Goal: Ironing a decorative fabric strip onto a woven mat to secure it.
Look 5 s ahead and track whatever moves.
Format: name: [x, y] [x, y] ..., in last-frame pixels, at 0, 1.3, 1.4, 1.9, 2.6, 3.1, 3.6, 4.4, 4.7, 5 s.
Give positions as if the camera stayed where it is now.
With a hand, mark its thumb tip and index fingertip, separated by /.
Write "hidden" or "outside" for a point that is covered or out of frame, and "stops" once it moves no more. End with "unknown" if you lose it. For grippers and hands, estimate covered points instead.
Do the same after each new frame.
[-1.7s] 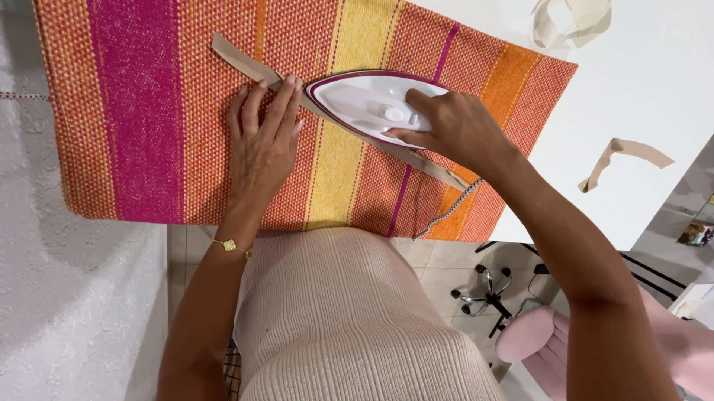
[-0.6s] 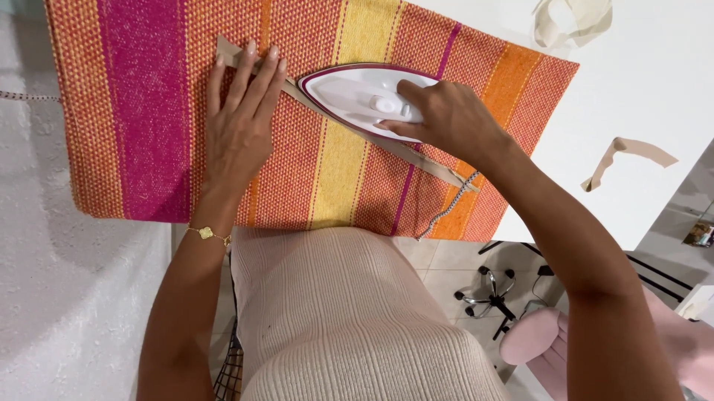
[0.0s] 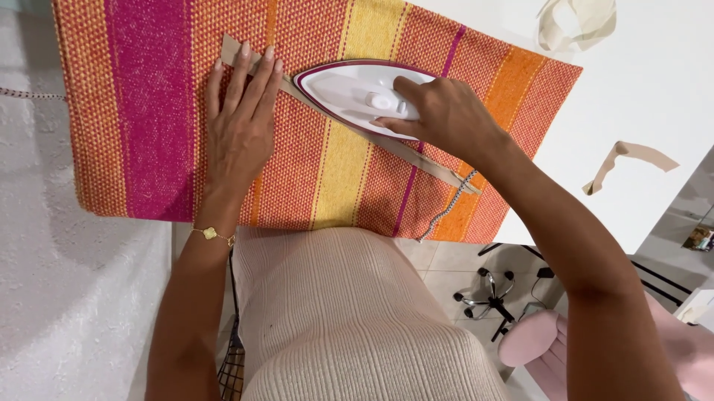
white and magenta clothes iron: [377, 98] [370, 92] [370, 92] [361, 88] [355, 85] [352, 74] [349, 70] [338, 64] [333, 61] [329, 58]
left hand: [260, 96]/[279, 62] [240, 71]/[265, 50] [220, 79]/[264, 49] [213, 81]/[258, 45] [210, 81]/[257, 46] [208, 80]/[254, 44] [205, 84]/[248, 42] [207, 70]/[230, 33] stops
right hand: [379, 126]/[411, 107] [369, 117]/[398, 100] [369, 118]/[398, 101] [360, 115]/[389, 93] [354, 110]/[384, 87] [350, 100]/[382, 75] [348, 95]/[377, 70] [340, 87]/[365, 59] [334, 85]/[362, 55] [330, 83]/[361, 52]

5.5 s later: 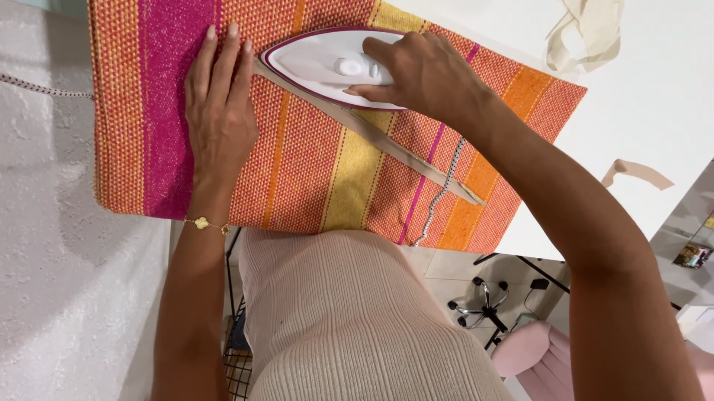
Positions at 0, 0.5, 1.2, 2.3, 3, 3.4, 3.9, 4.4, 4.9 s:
white and magenta clothes iron: [349, 67] [341, 62] [330, 54] [349, 59] stops
left hand: [239, 73]/[247, 42] [235, 75]/[240, 39] [221, 117]/[214, 83] [344, 216]/[341, 220] [355, 237]/[350, 231] [340, 247]/[334, 235] [336, 269]/[323, 259] [332, 270]/[319, 261] [386, 217]/[391, 197]
right hand: [350, 91]/[381, 62] [343, 84]/[373, 54] [331, 90]/[362, 38] [524, 237]/[524, 226] [464, 228]/[468, 198] [496, 244]/[507, 222] [526, 240]/[543, 230] [513, 250]/[512, 241] [454, 220]/[475, 198]

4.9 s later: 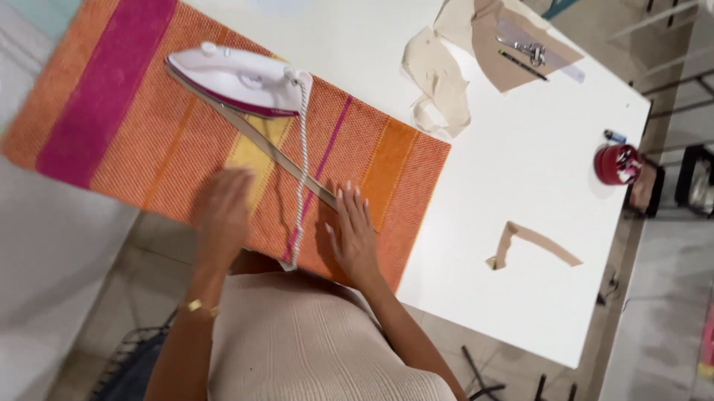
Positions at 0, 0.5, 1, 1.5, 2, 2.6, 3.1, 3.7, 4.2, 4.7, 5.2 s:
white and magenta clothes iron: [242, 80] [242, 80] [242, 80] [242, 80] [242, 80] [242, 80] [242, 80] [242, 80] [254, 86] [261, 103] [264, 107]
left hand: [250, 195]/[256, 176] [278, 165]/[285, 133] [280, 167]/[292, 139] [293, 172]/[310, 169] [319, 175]/[317, 170] [315, 174]/[322, 176] [311, 179]/[317, 184] [308, 175]/[321, 178] [192, 125]/[203, 116] [170, 109]/[169, 80] [172, 110]/[169, 82]
right hand: [328, 223]/[339, 193] [269, 180]/[291, 152] [273, 178]/[297, 154] [346, 194]/[348, 186] [334, 200]/[342, 196] [342, 191]/[338, 190] [342, 198]/[335, 196] [342, 197]/[338, 194] [282, 63]/[284, 45] [211, 74]/[244, 75] [218, 80]/[245, 76]

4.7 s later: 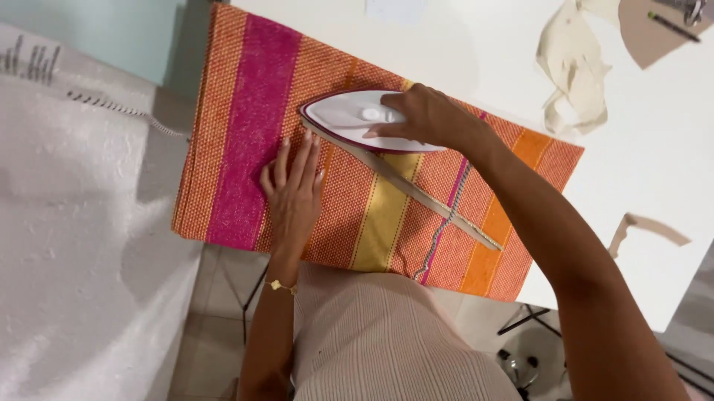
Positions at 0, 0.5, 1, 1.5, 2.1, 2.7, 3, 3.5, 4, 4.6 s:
white and magenta clothes iron: [376, 120] [379, 123] [387, 129] [370, 124] [390, 130] [386, 130] [378, 125] stops
left hand: [320, 169]/[318, 140] [317, 166]/[311, 137] [315, 153]/[304, 124] [304, 153]/[288, 127] [313, 152]/[308, 121] [312, 152]/[303, 122] [311, 151]/[301, 120] [311, 149]/[298, 120] [310, 150]/[297, 120] [309, 150]/[303, 119]
right hand: [367, 133]/[389, 119] [369, 134]/[386, 117] [385, 141]/[399, 124] [367, 137]/[385, 118] [387, 144]/[405, 130] [388, 146]/[405, 130] [381, 139]/[398, 122] [379, 138]/[395, 120] [376, 138]/[393, 121] [381, 137]/[400, 122]

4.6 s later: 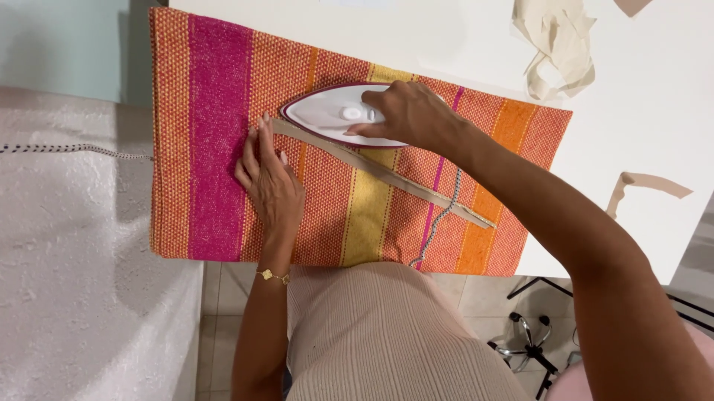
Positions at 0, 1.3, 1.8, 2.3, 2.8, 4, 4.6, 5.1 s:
white and magenta clothes iron: [354, 114] [417, 155] [419, 154] [421, 158] [480, 145] [523, 180] stops
long beige fabric strip: [379, 172] [378, 173] [380, 172] [379, 174] [385, 175] [372, 175] [473, 227] [397, 176]
left hand: [277, 156]/[264, 125] [342, 166]/[349, 136] [340, 165]/[347, 135] [341, 166]/[348, 136] [350, 167]/[359, 137] [436, 200]/[437, 187] [514, 238]/[511, 237] [388, 161]/[347, 92]
right hand: [351, 133]/[370, 113] [418, 175]/[434, 162] [418, 174]/[436, 162] [421, 176]/[438, 165] [477, 166]/[490, 150] [531, 223]/[548, 209] [432, 268]/[458, 237] [437, 250]/[429, 225]

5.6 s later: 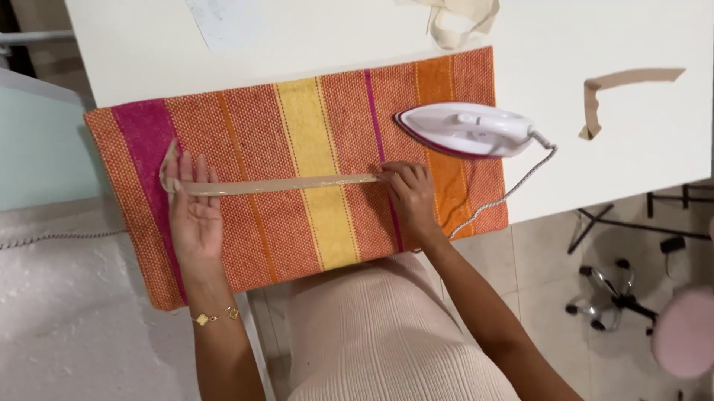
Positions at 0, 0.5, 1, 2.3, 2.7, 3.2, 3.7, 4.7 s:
white and magenta clothes iron: [466, 130] [466, 130] [466, 130] [466, 130] [466, 130] [466, 130] [458, 121] [458, 156]
long beige fabric strip: [257, 186] [255, 185] [255, 186] [283, 179] [287, 176] [286, 177] [279, 180] [293, 187]
left hand: [173, 180]/[168, 157] [141, 189]/[124, 174] [374, 229]/[381, 200] [382, 188]/[390, 187] [381, 186]/[392, 184] [381, 187]/[392, 186] [375, 189]/[392, 181] [379, 195]/[378, 194]
right hand: [381, 177]/[377, 177] [404, 189]/[400, 181] [385, 194]/[390, 191] [404, 186]/[402, 186] [414, 184]/[405, 184] [417, 188]/[406, 188] [474, 129]/[489, 102] [462, 181]/[473, 161]

